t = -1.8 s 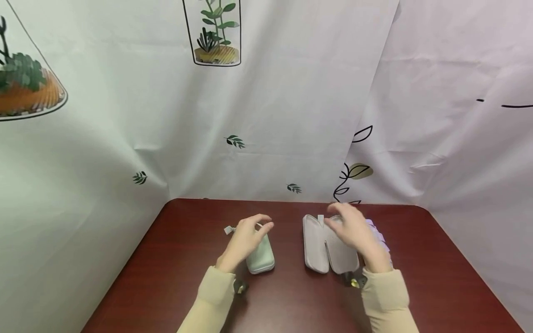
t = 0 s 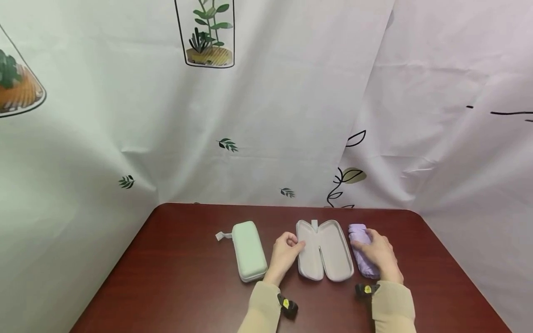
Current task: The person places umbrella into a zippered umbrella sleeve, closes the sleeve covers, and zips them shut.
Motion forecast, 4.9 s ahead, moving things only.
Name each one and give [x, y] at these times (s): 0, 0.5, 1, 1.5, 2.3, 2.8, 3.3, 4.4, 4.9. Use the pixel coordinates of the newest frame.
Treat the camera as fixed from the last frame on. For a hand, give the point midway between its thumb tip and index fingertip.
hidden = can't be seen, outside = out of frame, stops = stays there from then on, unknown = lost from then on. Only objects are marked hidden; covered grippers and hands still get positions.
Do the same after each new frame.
folded lavender umbrella: [364, 250] [365, 250] [365, 249] [365, 241] [344, 234] [332, 242] [334, 249] [336, 252] [340, 253]
right hand: [359, 239] [361, 242] [364, 242] [364, 232] [343, 224] [330, 233] [331, 240] [333, 244] [356, 235]

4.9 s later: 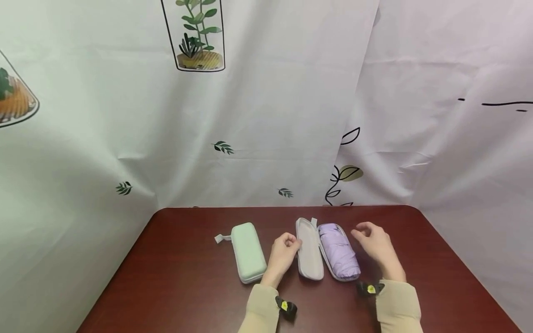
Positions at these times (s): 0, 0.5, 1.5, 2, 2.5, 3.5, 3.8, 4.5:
lavender zippered umbrella case: [325, 250] [325, 250] [326, 250] [327, 250] [332, 248] [338, 249] stops
left hand: [297, 245] [297, 245] [296, 245] [302, 237] [314, 233] [334, 247] [336, 248] [330, 246]
right hand: [354, 233] [356, 243] [349, 247] [349, 247] [349, 247] [349, 246] [350, 246] [347, 240]

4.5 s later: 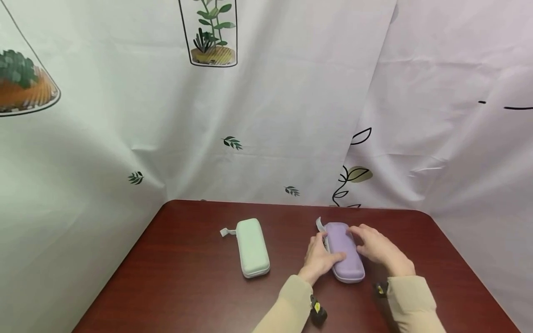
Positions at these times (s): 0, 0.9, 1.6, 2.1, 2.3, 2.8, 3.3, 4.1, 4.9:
lavender zippered umbrella case: [343, 252] [343, 251] [342, 252] [341, 253] [339, 254] [334, 253] [331, 253] stops
left hand: [334, 246] [332, 245] [321, 250] [319, 259] [314, 264] [303, 267] [296, 270] [298, 269] [297, 260]
right hand: [352, 242] [344, 248] [344, 248] [341, 251] [340, 256] [334, 257] [328, 254] [323, 252] [328, 259]

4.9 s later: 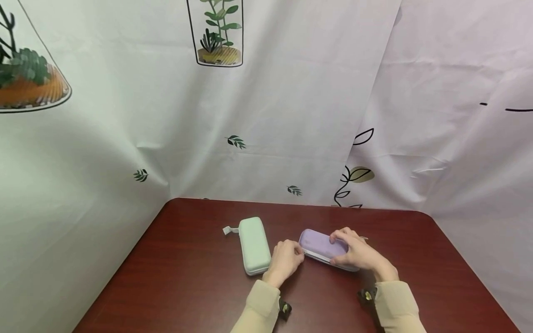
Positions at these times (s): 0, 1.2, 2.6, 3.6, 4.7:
lavender zippered umbrella case: [330, 250] [326, 250] [320, 250] [319, 251] [316, 251]
left hand: [299, 258] [302, 259] [307, 272] [303, 273] [294, 267]
right hand: [330, 257] [323, 252] [321, 250] [325, 252] [317, 261]

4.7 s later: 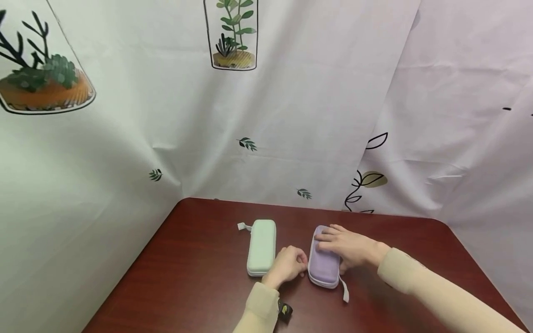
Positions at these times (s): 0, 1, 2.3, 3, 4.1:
left hand: [303, 270] [296, 264] [299, 264] [304, 262] [299, 251]
right hand: [327, 266] [323, 261] [321, 250] [320, 248] [329, 249]

